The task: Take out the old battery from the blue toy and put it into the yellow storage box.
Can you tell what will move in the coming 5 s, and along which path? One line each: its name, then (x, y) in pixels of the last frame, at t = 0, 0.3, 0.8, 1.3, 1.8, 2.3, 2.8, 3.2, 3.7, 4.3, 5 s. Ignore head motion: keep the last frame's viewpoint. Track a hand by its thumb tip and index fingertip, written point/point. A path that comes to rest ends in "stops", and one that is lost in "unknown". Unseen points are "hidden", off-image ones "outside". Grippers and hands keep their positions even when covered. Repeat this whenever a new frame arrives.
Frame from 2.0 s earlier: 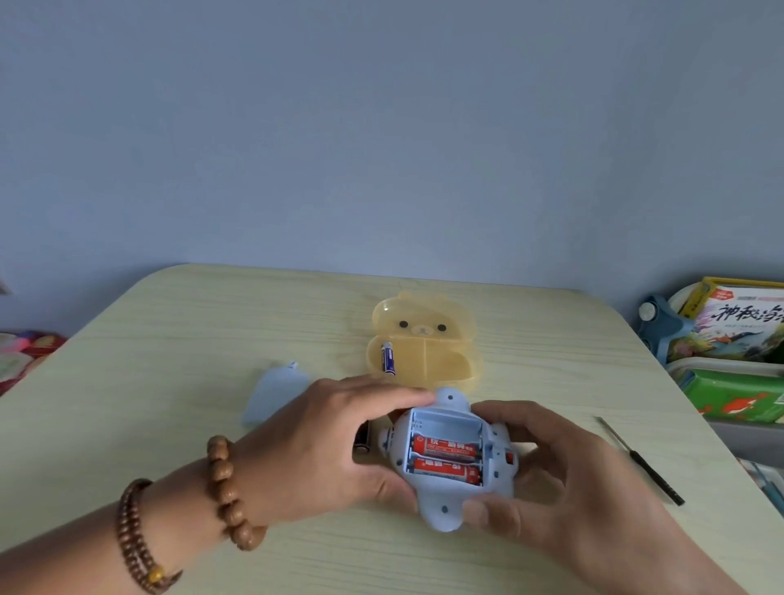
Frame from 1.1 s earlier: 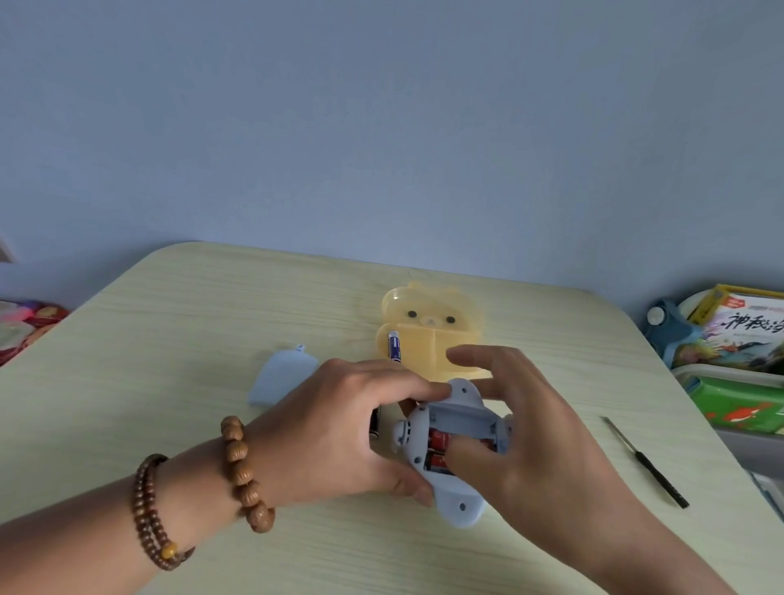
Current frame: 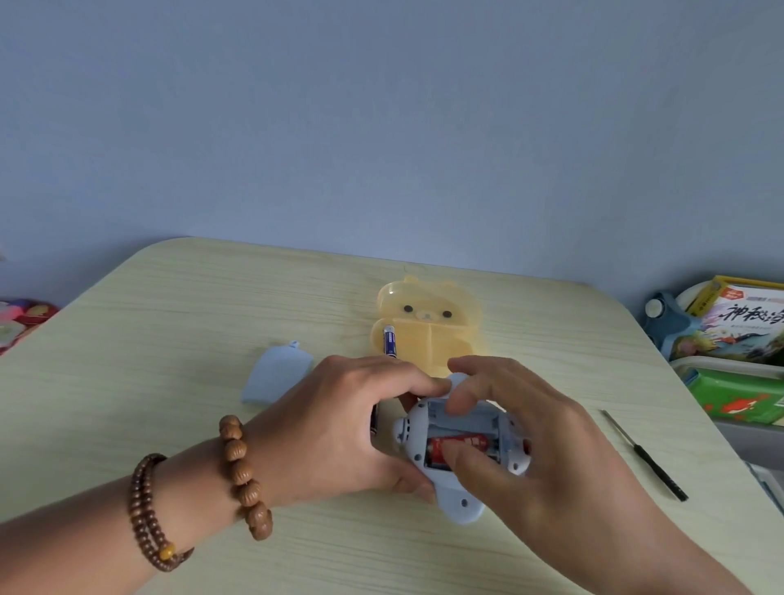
light blue toy: (461, 445) (459, 442) (455, 442) (453, 441) (458, 443) (486, 437) (497, 439) (488, 427) (472, 442) (456, 436) (456, 433)
red battery: (458, 445) (462, 392) (446, 312) (406, 342) stops
red battery: (439, 462) (439, 462) (439, 462) (439, 462) (439, 462) hidden hidden hidden (473, 459) (429, 285) (413, 345)
left hand: (442, 497)/(451, 384) (439, 499)/(451, 382) (432, 502)/(444, 380) (428, 499)/(440, 382) (436, 502)/(449, 383) (499, 456)/(484, 387) (502, 454)/(479, 379) (510, 449)/(491, 395) (498, 472)/(492, 453) (422, 274)/(437, 261) (421, 321)/(432, 314)
right hand: (449, 449)/(448, 422) (469, 415)/(469, 402) (431, 344)/(438, 290) (400, 367)/(390, 313) (482, 542)/(471, 402) (470, 504)/(474, 389) (467, 496)/(470, 388) (468, 490)/(475, 390) (466, 494)/(471, 391) (468, 499)/(470, 389) (470, 500)/(471, 390)

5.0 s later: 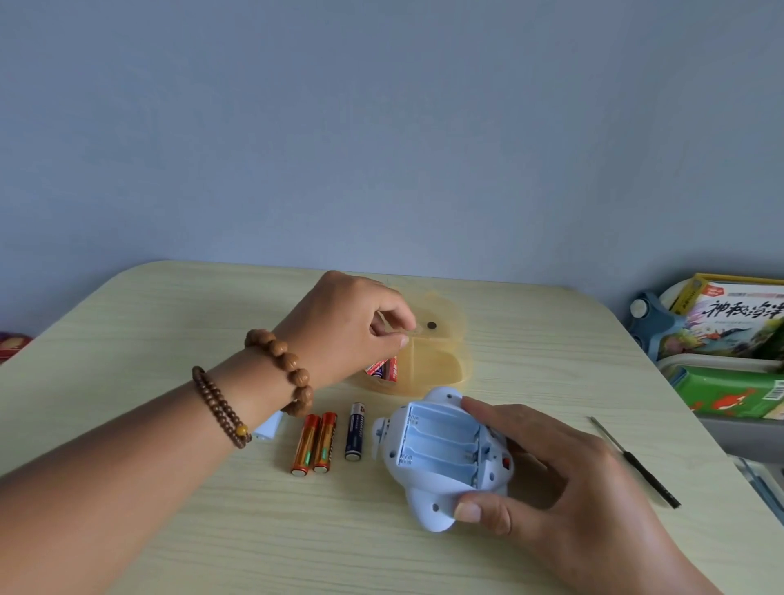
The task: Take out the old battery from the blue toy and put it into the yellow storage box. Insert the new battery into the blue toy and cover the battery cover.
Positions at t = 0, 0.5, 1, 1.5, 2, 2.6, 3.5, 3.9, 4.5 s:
light blue toy: (442, 454) (442, 454) (443, 455) (444, 454) (442, 456) (452, 463) (453, 468) (452, 462) (446, 459)
orange battery: (304, 444) (304, 444) (304, 444) (304, 441) (424, 375) (451, 423) (452, 435) (471, 441) (447, 433)
left hand: (404, 336)/(416, 329) (406, 324)/(412, 324) (389, 331)/(392, 320) (323, 475)/(345, 399) (447, 396)/(451, 362) (453, 429)/(492, 412) (469, 439)/(479, 424) (480, 485)/(470, 446) (332, 474)/(366, 391)
right hand: (458, 526)/(456, 408) (459, 525)/(457, 406) (457, 527)/(456, 409) (459, 524)/(456, 407) (458, 523)/(455, 406) (459, 513)/(457, 425) (460, 514)/(462, 412) (463, 516)/(463, 410) (464, 528)/(461, 417)

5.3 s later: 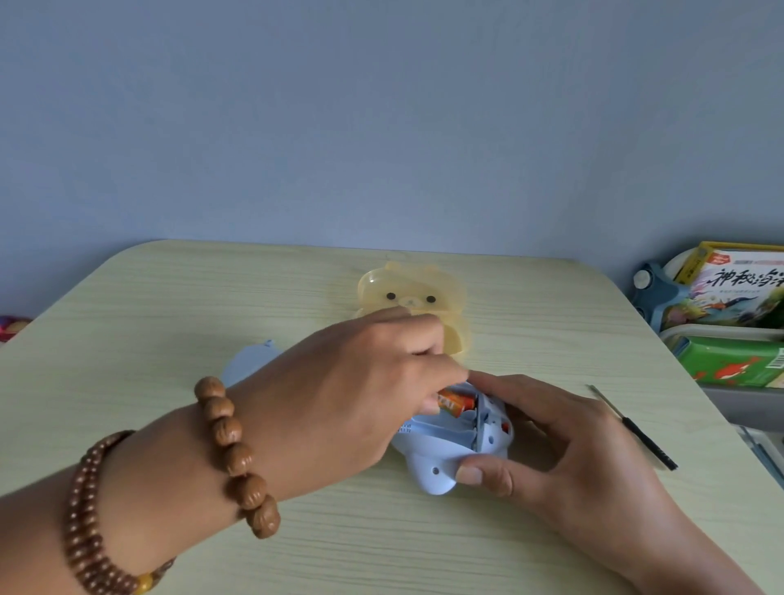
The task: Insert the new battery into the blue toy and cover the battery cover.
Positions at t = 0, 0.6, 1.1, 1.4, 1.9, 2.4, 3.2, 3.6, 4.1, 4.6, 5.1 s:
light blue toy: (446, 429) (446, 434) (440, 425) (439, 426) (441, 425) (441, 423) (447, 432) (452, 440) (479, 434) (486, 437) (439, 438)
orange battery: (450, 402) (450, 419) (438, 416) (442, 421) (433, 427) stops
dark blue battery: (351, 408) (351, 408) (351, 408) (351, 408) (351, 408) (349, 391) (452, 425) (459, 435) (450, 441) (442, 447) (434, 452)
left hand: (436, 395)/(446, 390) (451, 436)/(435, 410) (430, 387)/(409, 345) (437, 418)/(421, 381) (443, 384)/(416, 365) (358, 427)/(373, 376) (460, 428)/(467, 419) (469, 446)/(482, 433) (485, 425)/(476, 436) (479, 427)/(473, 423) (464, 522)/(471, 366)
right hand: (460, 481)/(458, 378) (459, 479)/(458, 376) (459, 484)/(457, 380) (455, 488)/(456, 378) (459, 488)/(458, 382) (457, 479)/(458, 378) (455, 479)/(458, 375) (458, 480)/(458, 382) (457, 483)/(458, 375) (455, 480)/(453, 383) (468, 423)/(444, 385)

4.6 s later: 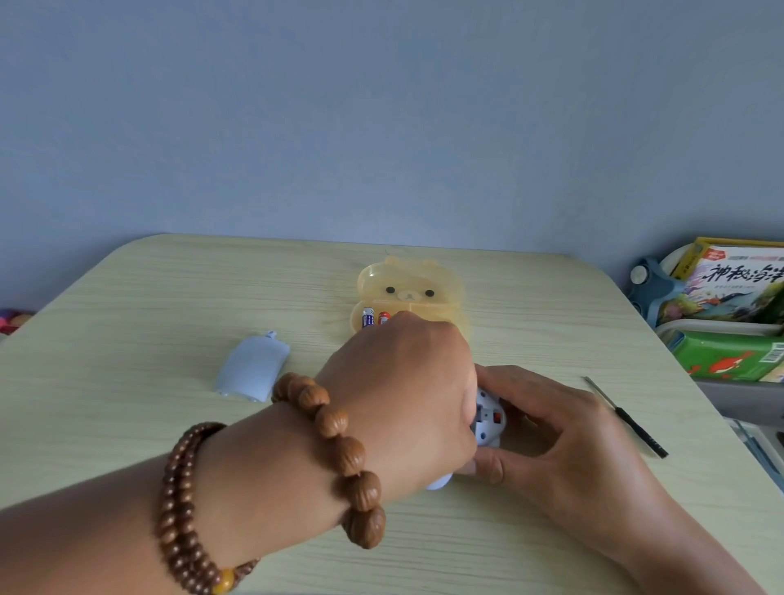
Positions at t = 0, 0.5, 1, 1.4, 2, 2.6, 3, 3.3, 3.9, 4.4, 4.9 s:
light blue toy: (483, 423) (437, 424) (435, 432) (433, 427) (432, 427) (442, 434) stops
light blue battery cover: (252, 367) (252, 367) (252, 367) (270, 364) (392, 321) (436, 377) (433, 399) (437, 398) (435, 407) (435, 408) (431, 415)
left hand: (475, 413)/(470, 410) (461, 502)/(468, 355) (456, 506)/(458, 364) (327, 348)/(278, 317) (430, 355)/(430, 298) (476, 436)/(490, 345) (474, 457)/(501, 365) (479, 455)/(498, 372) (466, 476)/(468, 378) (472, 472)/(458, 382) (469, 473)/(457, 392)
right hand: (452, 464)/(451, 372) (465, 409)/(442, 373) (459, 469)/(430, 388) (455, 482)/(441, 380) (453, 478)/(438, 378) (451, 474)/(439, 380) (452, 481)/(445, 403) (448, 477)/(445, 406) (451, 475)/(441, 377) (472, 385)/(438, 393) (487, 388)/(449, 375)

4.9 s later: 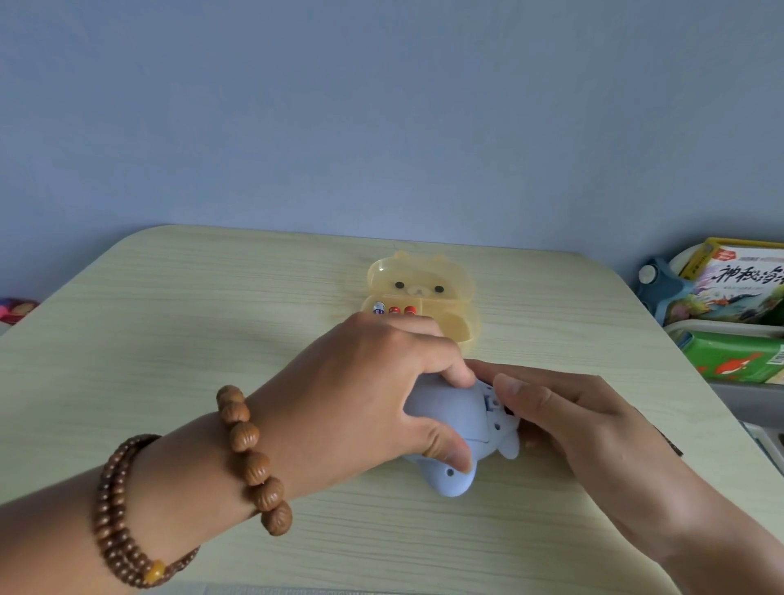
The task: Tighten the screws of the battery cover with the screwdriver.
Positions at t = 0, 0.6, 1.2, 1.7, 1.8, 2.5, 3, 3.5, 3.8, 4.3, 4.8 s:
black-handled screwdriver: (671, 447) (671, 447) (634, 381) (558, 386) (557, 386) (538, 367) (526, 371) (535, 354) (522, 380) (512, 385) (521, 372)
left hand: (486, 470)/(472, 388) (474, 458)/(463, 384) (481, 456)/(475, 386) (481, 461)/(475, 389) (479, 461)/(476, 391) (482, 458)/(482, 388) (480, 454)/(483, 386) (480, 458)/(483, 382) (482, 459)/(487, 379) (483, 457)/(488, 374) (480, 450)/(488, 378)
right hand: (501, 384)/(462, 371) (596, 383)/(608, 367) (673, 357)/(628, 355) (578, 361)/(556, 375) (571, 364)/(554, 381) (521, 364)/(458, 329) (533, 390)/(443, 342) (512, 362)/(430, 287) (498, 370)/(463, 324) (499, 392)/(461, 354) (552, 398)/(461, 348)

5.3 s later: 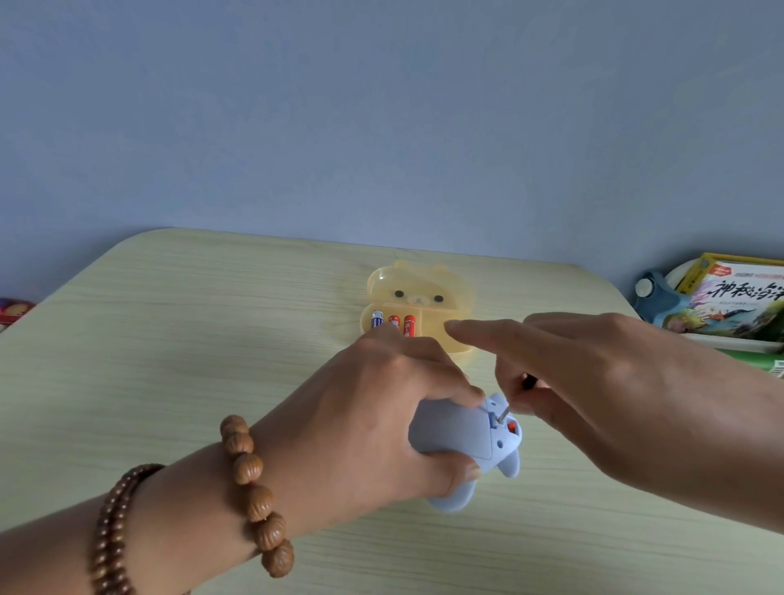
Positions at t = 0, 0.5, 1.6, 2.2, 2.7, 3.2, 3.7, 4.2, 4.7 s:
light blue toy: (461, 442) (459, 443) (457, 438) (458, 440) (460, 421) (422, 325) (341, 220) (335, 241) (334, 236)
black-handled screwdriver: (526, 385) (525, 390) (559, 386) (560, 421) stops
left hand: (479, 468)/(490, 391) (478, 467)/(493, 396) (479, 471)/(479, 401) (484, 472)/(480, 402) (444, 426)/(448, 376) (426, 372)/(427, 260) (330, 233)/(332, 201) (328, 255)/(328, 226) (363, 341)/(366, 305)
right hand: (536, 409)/(448, 338) (531, 400)/(462, 371) (560, 396)/(564, 398) (537, 412)/(518, 370) (533, 395)/(495, 401) (445, 387)/(439, 300) (353, 237)/(367, 209) (345, 258)/(357, 228) (442, 380)/(427, 353)

